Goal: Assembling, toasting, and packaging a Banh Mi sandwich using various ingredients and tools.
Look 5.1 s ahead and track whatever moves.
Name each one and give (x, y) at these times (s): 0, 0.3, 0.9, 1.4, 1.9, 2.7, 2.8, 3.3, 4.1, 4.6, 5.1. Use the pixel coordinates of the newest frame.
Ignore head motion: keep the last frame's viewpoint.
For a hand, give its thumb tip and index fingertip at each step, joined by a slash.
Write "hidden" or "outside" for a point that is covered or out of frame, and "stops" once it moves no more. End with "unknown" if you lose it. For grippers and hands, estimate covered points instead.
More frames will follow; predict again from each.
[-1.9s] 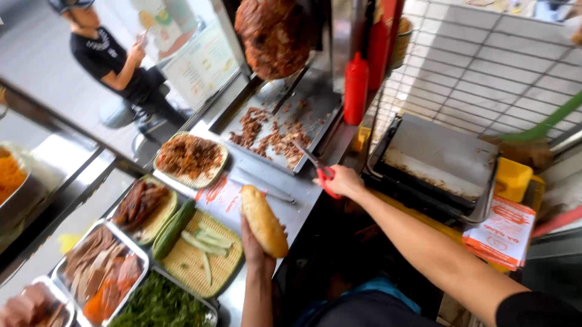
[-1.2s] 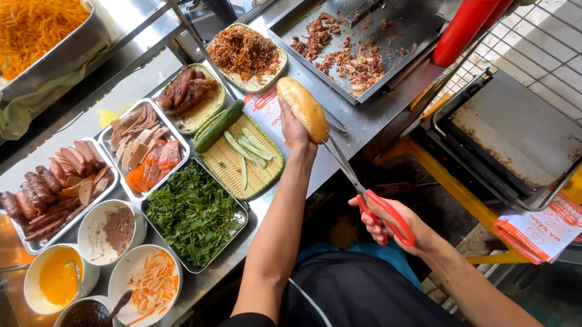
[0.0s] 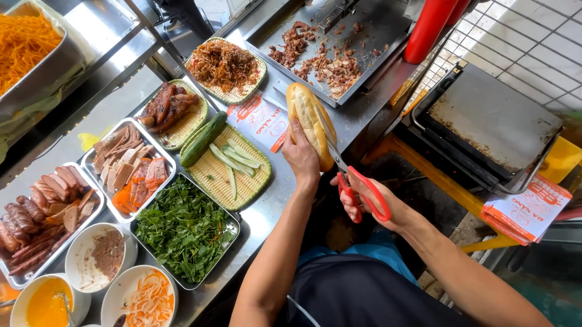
baguette roll: (311, 125) (306, 127) (301, 138) (251, 162) (287, 153) (287, 168) (273, 177) (208, 219) outside outside outside
red-handled scissors: (344, 169) (338, 163) (329, 153) (320, 161) (313, 166) (302, 175) stops
metal butter spoon: (67, 309) (67, 309) (67, 309) (67, 309) (67, 309) (67, 309) (67, 309) (67, 309) (40, 316) (21, 320) outside
left hand: (298, 120)/(308, 121) (291, 123)/(302, 124) (292, 141)/(296, 135) (229, 154)/(242, 155) (294, 174)/(264, 142) (267, 189)/(255, 159) (260, 196)/(267, 171) (215, 254)/(177, 225) outside outside outside
right hand: (347, 166)/(338, 182) (347, 157)/(330, 172) (334, 145)/(321, 165) (317, 177)/(328, 161) (298, 151)/(304, 122) (303, 164)/(301, 122) (284, 171)/(278, 138) (233, 223)/(202, 178) outside outside/(12, 323) outside

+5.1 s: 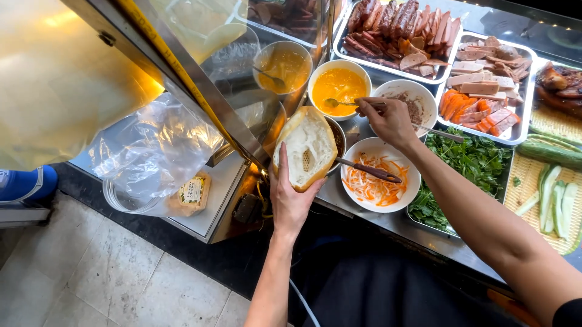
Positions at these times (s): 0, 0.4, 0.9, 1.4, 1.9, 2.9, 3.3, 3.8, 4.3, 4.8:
baguette roll: (306, 148) (305, 149) (332, 129) (331, 122) (327, 115) (354, 121) (353, 118) (360, 124) (378, 111) (391, 121)
metal butter spoon: (350, 104) (348, 106) (363, 120) (360, 109) (386, 92) hidden hidden (362, 93) stops
metal pâté spoon: (438, 133) (438, 133) (438, 133) (438, 133) (438, 133) (431, 110) (419, 126) (432, 129) (397, 159) (441, 100)
left hand: (327, 180)/(284, 140) (325, 182)/(286, 142) (342, 166)/(313, 116) (335, 165)/(314, 119) (331, 158)/(308, 116) (359, 163)/(333, 114) (360, 154)/(335, 111) (365, 160)/(347, 110) (375, 153)/(364, 98) (377, 167)/(376, 113)
right hand: (361, 102)/(358, 100) (369, 99)/(361, 105) (382, 141)/(375, 135) (384, 130)/(375, 125) (404, 108)/(397, 100) (429, 107)/(426, 105) (427, 130)/(422, 130) (460, 133)/(447, 130) (421, 185)/(415, 178) (463, 120)/(454, 115)

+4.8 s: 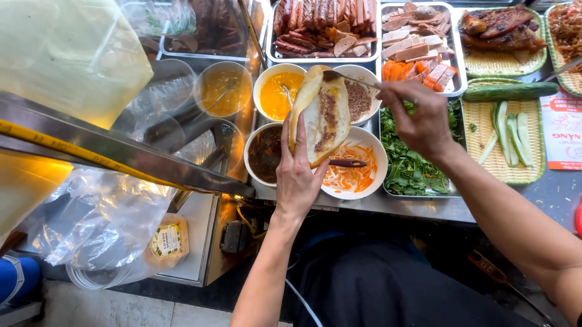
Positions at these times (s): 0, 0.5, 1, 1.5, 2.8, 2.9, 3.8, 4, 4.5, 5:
baguette roll: (320, 114) (309, 100) (321, 113) (376, 118) outside outside outside outside outside (463, 172)
metal pâté spoon: (356, 81) (343, 138) (373, 72) hidden hidden hidden hidden hidden hidden hidden
left hand: (326, 161)/(301, 113) (312, 147)/(296, 105) (323, 162)/(302, 117) (365, 161)/(348, 118) outside outside outside outside outside (492, 202)/(433, 180)
right hand: (383, 93)/(374, 91) (378, 154)/(369, 153) (398, 68)/(391, 69) (409, 116)/(415, 97) outside outside outside outside outside (557, 187)/outside

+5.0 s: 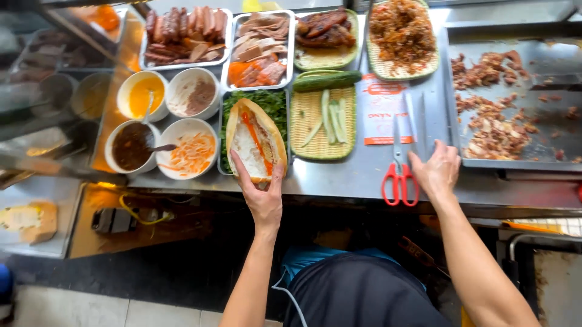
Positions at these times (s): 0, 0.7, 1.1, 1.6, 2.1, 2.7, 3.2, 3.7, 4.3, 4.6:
baguette roll: (256, 142) (194, 162) (222, 152) (234, 140) (233, 137) (236, 146) (222, 139) (220, 152) (205, 155) (225, 147)
metal tongs: (417, 123) (285, 158) (281, 149) (256, 155) (257, 170) (258, 156) (254, 186) (246, 177) (280, 163) (275, 156)
bunch of green herbs: hidden hidden hidden (214, 126) (218, 138) (223, 140) (214, 145) (220, 159) (211, 159) (230, 151)
left hand: (284, 166)/(233, 151) (219, 194)/(176, 167) (247, 181)/(201, 150) (261, 174)/(212, 139) (260, 171)/(213, 134) (259, 186)/(212, 146) (249, 173)/(199, 140) (246, 184)/(195, 150) (226, 180)/(186, 153) (252, 178)/(205, 147)
right hand: (414, 154)/(435, 142) (297, 174)/(296, 158) (287, 171)/(293, 150) (263, 179)/(266, 159) (269, 195)/(270, 174) (265, 178)/(272, 158) (263, 207)/(272, 185) (256, 199)/(262, 174) (290, 182)/(292, 165) (283, 186)/(289, 163)

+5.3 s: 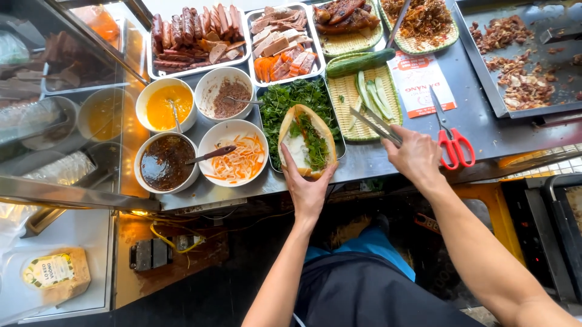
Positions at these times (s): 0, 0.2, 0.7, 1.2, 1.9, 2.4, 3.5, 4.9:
baguette roll: (307, 141) (308, 142) (366, 111) (433, 94) (510, 67) (531, 51) (524, 57) (517, 63)
metal tongs: (377, 126) (379, 129) (408, 142) (569, 103) (573, 85) outside (580, 83) outside
bunch of green herbs: (314, 145) (315, 146) (371, 124) (437, 103) (513, 75) (532, 69) (522, 78) (521, 82)
cucumber strip: (356, 114) (350, 108) (381, 94) (458, 78) (548, 48) hidden hidden hidden
portion of chopped roast meat: (526, 89) (526, 89) (526, 89) (526, 89) (550, 64) (567, 37) (535, 48) (516, 61)
left hand: (341, 168)/(281, 142) (341, 167)/(284, 141) (392, 144)/(338, 111) (458, 125)/(403, 90) (531, 99)/(481, 61) (548, 89)/(502, 47) (537, 93)/(497, 53) (508, 76)/(490, 57)
right hand: (386, 145)/(391, 130) (387, 147)/(387, 132) (417, 166)/(422, 148) (563, 118)/(575, 111) (576, 109)/outside outside outside outside

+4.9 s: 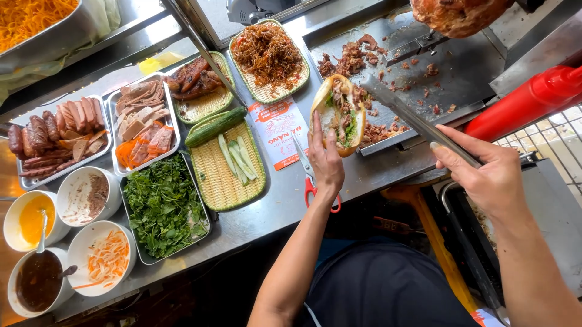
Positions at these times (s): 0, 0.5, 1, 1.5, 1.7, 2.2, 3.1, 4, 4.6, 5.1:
baguette roll: (338, 115) (336, 115) (331, 121) (324, 122) (326, 122) (318, 126) (223, 199) outside outside outside
metal tongs: (420, 124) (406, 143) (410, 127) (401, 114) (402, 124) (373, 155) (274, 214) (119, 283) (77, 290) outside
bunch of green herbs: (348, 133) (348, 134) (341, 139) (337, 138) (339, 138) (334, 146) (243, 213) outside outside outside
portion of chopped roast meat: (342, 109) (343, 111) (336, 117) (328, 121) (330, 124) (324, 133) (229, 194) outside outside (47, 313)
pinch of pickled carrot and daikon: hidden hidden hidden hidden hidden hidden (112, 269) (112, 269) (112, 269) (56, 287)
left hand: (330, 133)/(316, 111) (339, 127)/(316, 112) (328, 144)/(309, 118) (331, 151)/(305, 122) (341, 152)/(303, 124) (342, 156)/(291, 129) (257, 223)/(195, 208) outside outside outside
right hand: (438, 154)/(439, 129) (425, 167)/(426, 144) (423, 152)/(429, 126) (415, 145)/(421, 120) (412, 147)/(420, 122) (392, 177)/(387, 152) (293, 232)/(287, 209) (139, 293)/(133, 268) (93, 297)/(87, 278) outside

